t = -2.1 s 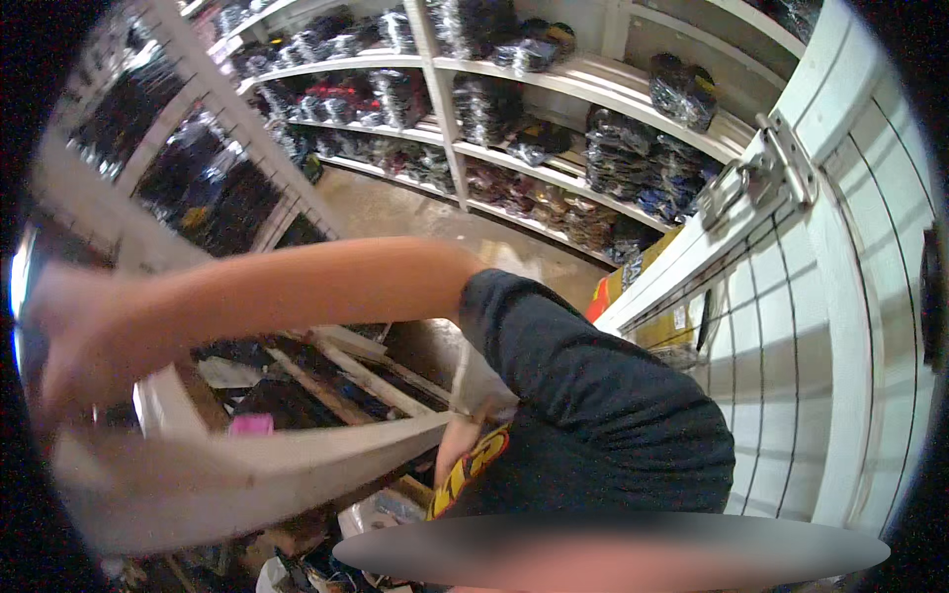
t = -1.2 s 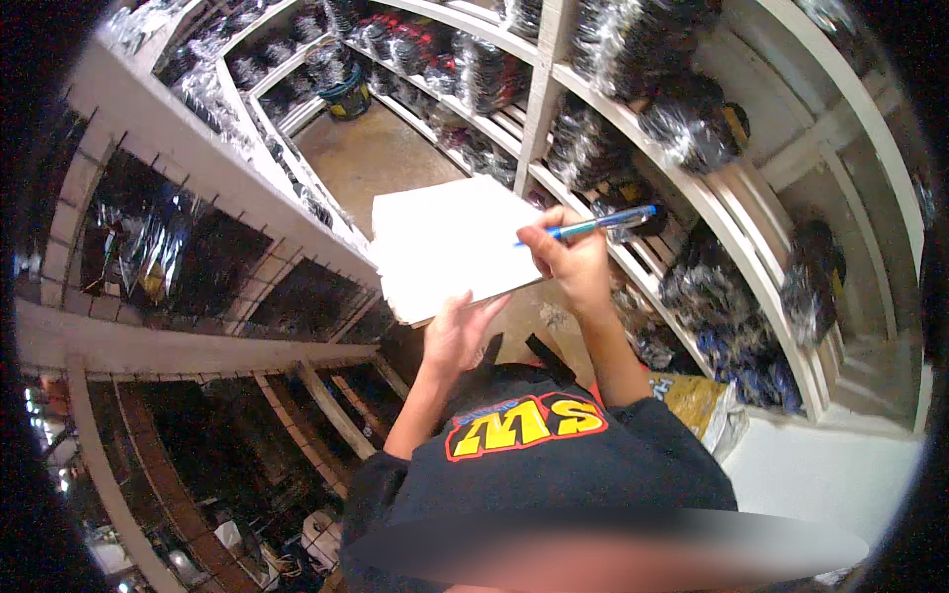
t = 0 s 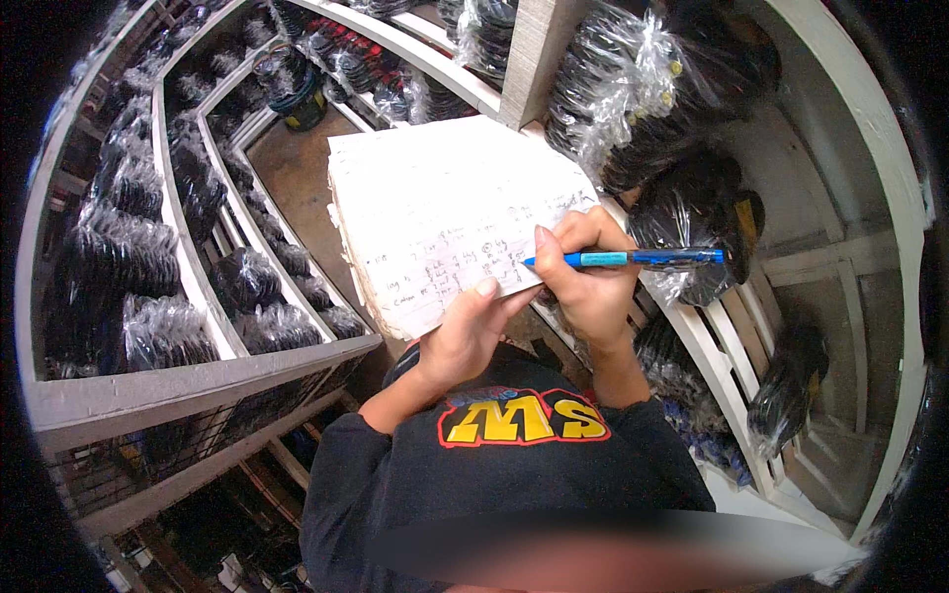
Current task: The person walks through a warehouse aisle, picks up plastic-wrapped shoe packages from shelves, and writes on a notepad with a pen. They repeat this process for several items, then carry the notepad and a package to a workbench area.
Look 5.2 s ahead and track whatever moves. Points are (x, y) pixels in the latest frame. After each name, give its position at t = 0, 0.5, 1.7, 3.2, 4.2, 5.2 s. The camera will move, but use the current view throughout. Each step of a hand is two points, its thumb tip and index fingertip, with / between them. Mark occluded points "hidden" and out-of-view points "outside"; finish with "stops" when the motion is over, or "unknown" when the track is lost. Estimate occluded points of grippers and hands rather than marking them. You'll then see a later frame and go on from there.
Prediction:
worn white notepad: (452, 215) (441, 207) (530, 194) (521, 224) (485, 232) (467, 233)
blue pen: (626, 258) (610, 242) hidden (745, 306) (623, 269) (611, 281)
plastic-wrapped black sandals: (789, 382) (789, 382) (745, 307) (762, 329) (753, 321) (753, 321)
left hand: (489, 286)/(506, 236) (477, 272)/(494, 228) (514, 228)/(523, 195) (509, 277)/(529, 241) (515, 291)/(527, 252) (504, 299)/(516, 256)
right hand: (536, 238)/(561, 258) (525, 223)/(549, 243) (786, 336)/(794, 330) (744, 301)/(769, 319) (547, 240)/(574, 271) (533, 245)/(557, 273)

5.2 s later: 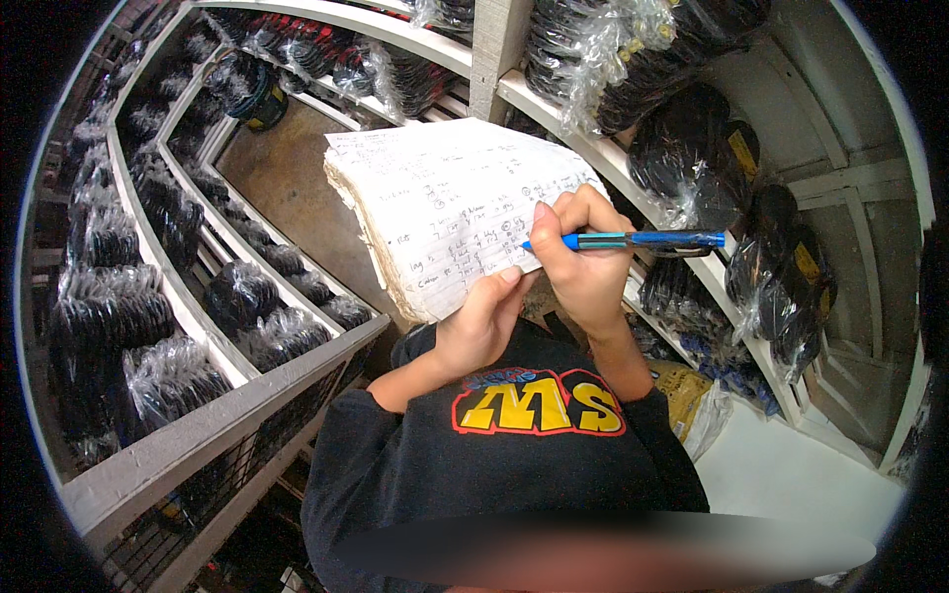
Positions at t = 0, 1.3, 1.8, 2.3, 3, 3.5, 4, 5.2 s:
worn white notepad: (452, 211) (314, 165) (178, 164) (164, 104) (161, 69) (144, 70) (152, 45) (139, 32)
blue pen: (623, 242) (436, 73) (230, 76) (208, 40) (198, 23) (184, 15) outside (153, 12)
left hand: (506, 277)/(511, 225) (302, 227)/(309, 184) (176, 205)/(180, 184) (159, 126)/(166, 116) (146, 89)/(154, 81) (138, 80)/(144, 76) (146, 57)/(153, 50) (130, 46)/(145, 30)
right hand: (529, 213)/(561, 239) (370, 101)/(369, 103) (202, 108)/(206, 107) (183, 66)/(186, 71) (180, 42)/(185, 44) (174, 16)/(183, 11) outside (149, 24)/(149, 24)

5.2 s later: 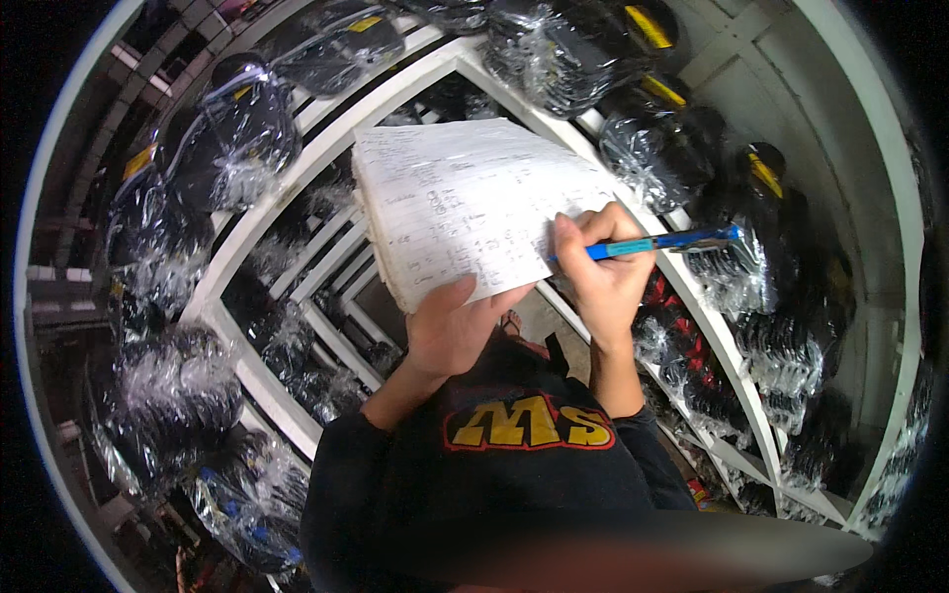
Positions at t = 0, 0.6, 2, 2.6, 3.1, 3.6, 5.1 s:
worn white notepad: (474, 208) (503, 223) (535, 224) (704, 474) (721, 512) (729, 513) (725, 531)
blue pen: (647, 245) (679, 260) (716, 455) (710, 562) (697, 589) (731, 589) (801, 522)
plastic-wrapped black sandals: (749, 225) (749, 225) (645, 430) (726, 527) (708, 568) (734, 575) (802, 507)
left hand: (454, 287)/(513, 226) (504, 300)/(501, 230) (502, 267)/(503, 217) (701, 467)/(708, 450) (729, 507)/(718, 506) (735, 511)/(724, 511) (724, 534)/(724, 527)
right hand: (556, 223)/(581, 253) (586, 237)/(612, 265) (751, 426)/(745, 422) (728, 562)/(725, 558) outside/(704, 592) (737, 592)/(737, 592) (800, 518)/(803, 515)

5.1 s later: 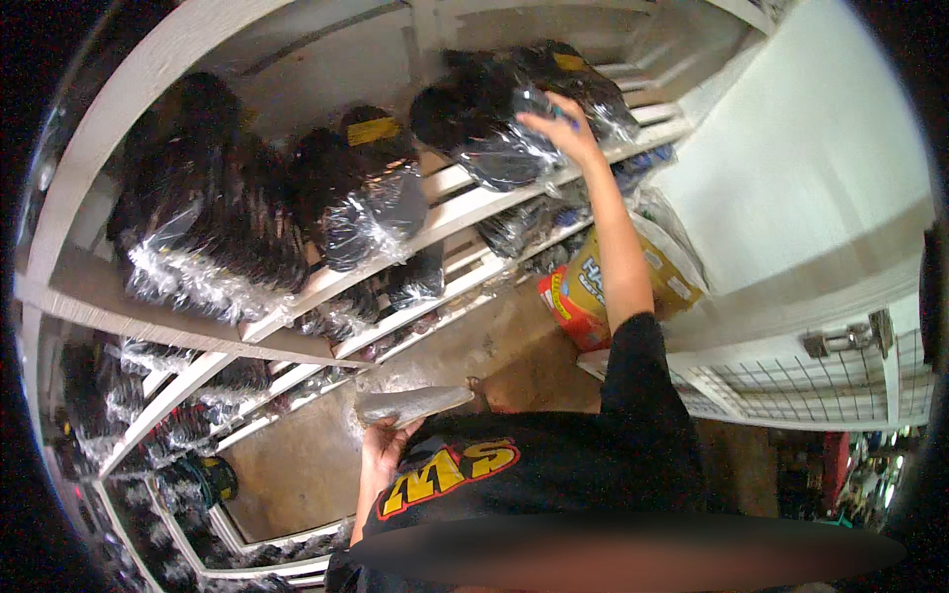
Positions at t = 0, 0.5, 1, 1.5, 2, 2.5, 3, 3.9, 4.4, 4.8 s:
worn white notepad: (412, 403) (375, 409) (230, 462) (210, 517) (174, 516) (159, 531) (166, 535) (132, 530) (124, 532) (124, 529)
blue pen: (555, 113) (470, 243) (128, 426) (97, 429) (90, 414) (101, 421) (101, 426) (104, 446) (105, 445) (97, 456)
plastic-wrapped black sandals: (489, 126) (512, 107) stops
left hand: (396, 420)/(400, 405) (359, 415)/(361, 400) (237, 477)/(243, 462) (212, 524)/(211, 514) (184, 534)/(181, 520) (176, 549)/(167, 532) (179, 550)/(173, 537) (144, 548)/(141, 536) (136, 548)/(131, 536) (129, 544)/(127, 531)
right hand: (524, 125)/(535, 109) (418, 233)/(426, 210) (113, 429)/(112, 423) (86, 430)/(82, 420) (76, 415)/(77, 408) (88, 425)/(83, 414) (85, 423)/(82, 413) (94, 443)/(88, 432) (93, 439)/(89, 430) (83, 449)/(88, 446)

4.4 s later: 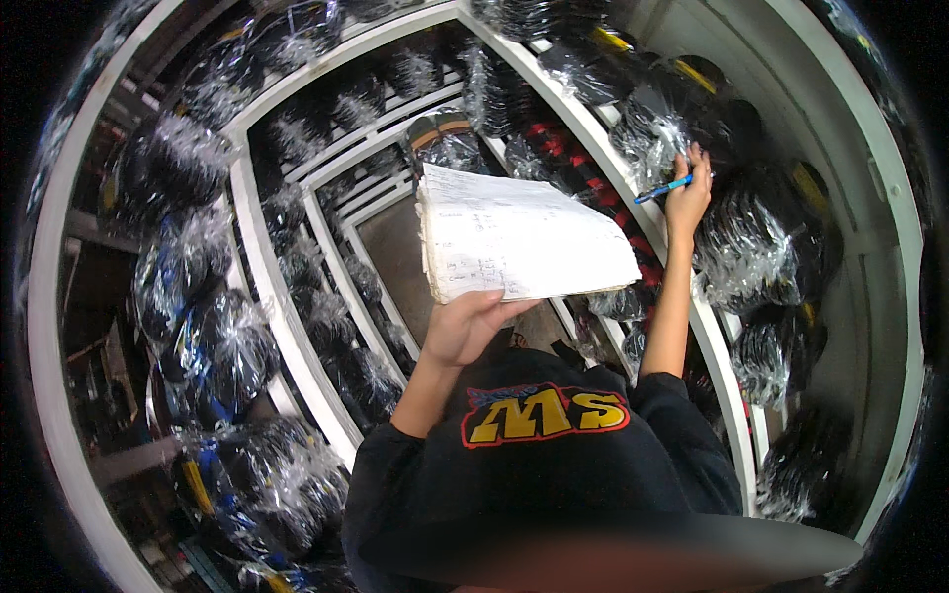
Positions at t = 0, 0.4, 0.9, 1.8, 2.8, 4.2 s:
worn white notepad: (522, 237) (526, 232) (552, 272) (638, 549) outside outside
blue pen: (667, 188) (710, 232) (709, 468) outside (751, 574) outside
plastic-wrapped black sandals: (675, 114) (681, 124) (676, 373) outside (779, 560) (770, 578)
left hand: (493, 294)/(505, 249) (483, 247)/(503, 218) (527, 291)/(544, 272) (650, 543)/(641, 541) outside/(697, 592) outside
right hand: (681, 158)/(692, 148) (726, 182)/(714, 187) (747, 425)/(730, 417) outside (755, 570)/(766, 571) outside

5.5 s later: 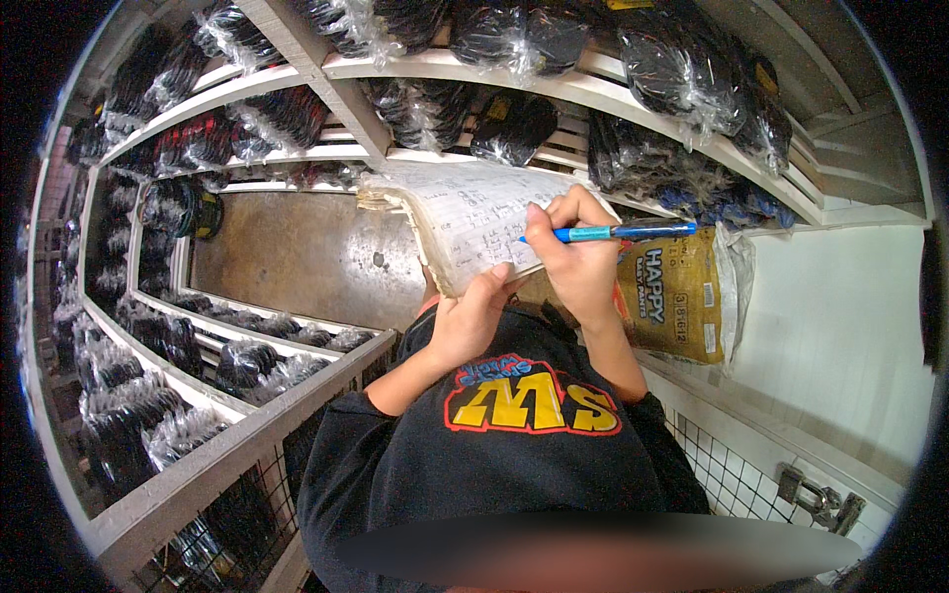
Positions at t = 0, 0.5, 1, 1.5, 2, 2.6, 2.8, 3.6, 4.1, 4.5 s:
worn white notepad: (477, 222) (492, 222) (350, 198) (192, 249) (151, 263) (103, 253) (94, 263) (82, 274) (90, 260) (130, 271)
blue pen: (608, 233) (663, 232) (487, 145) (233, 159) (159, 188) (97, 214) (89, 229) (77, 240) (81, 222) (165, 168)
left hand: (501, 271)/(507, 244) (479, 275)/(488, 239) (339, 265)/(343, 231) (203, 284)/(200, 270) (153, 269)/(154, 262) (105, 258)/(105, 244) (94, 269)/(95, 256) (80, 274)/(87, 268) (88, 265)/(95, 259) (125, 280)/(133, 276)
right hand: (529, 212)/(558, 233) (653, 166)/(629, 160) (424, 162)/(410, 161) (211, 199)/(213, 201) (146, 209)/(150, 202) (96, 245)/(100, 234) (90, 256)/(92, 246) (78, 265)/(80, 257) (79, 242)/(82, 238) (160, 169)/(162, 162)

